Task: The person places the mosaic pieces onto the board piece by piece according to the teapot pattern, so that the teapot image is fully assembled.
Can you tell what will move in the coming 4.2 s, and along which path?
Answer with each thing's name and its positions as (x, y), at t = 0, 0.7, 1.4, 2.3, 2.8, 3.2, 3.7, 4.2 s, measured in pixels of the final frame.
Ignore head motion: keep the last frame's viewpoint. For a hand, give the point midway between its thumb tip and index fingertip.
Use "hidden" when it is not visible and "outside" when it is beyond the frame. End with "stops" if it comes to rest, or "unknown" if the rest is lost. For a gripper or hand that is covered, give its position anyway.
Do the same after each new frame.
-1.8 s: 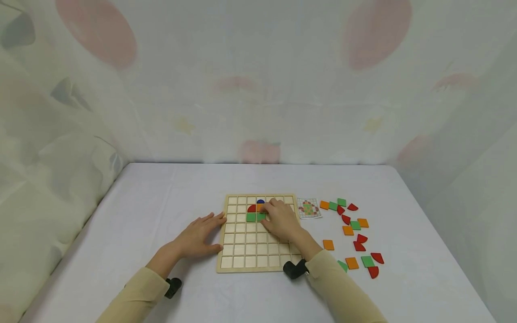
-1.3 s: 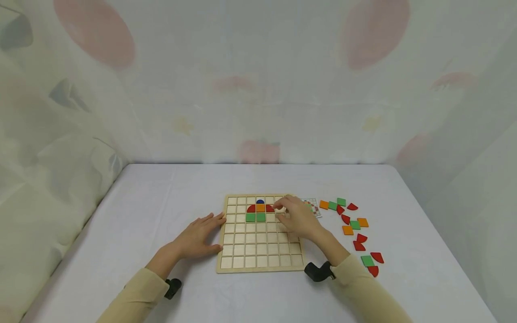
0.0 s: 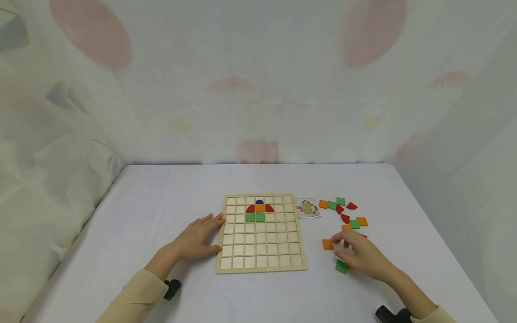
green square tile: (342, 267) (341, 265) (341, 264) (306, 235) (291, 218) (280, 215) (272, 215) (271, 216)
right hand: (328, 250) (334, 269) (333, 268) (299, 238) (283, 222) (271, 217) (264, 217) (262, 218)

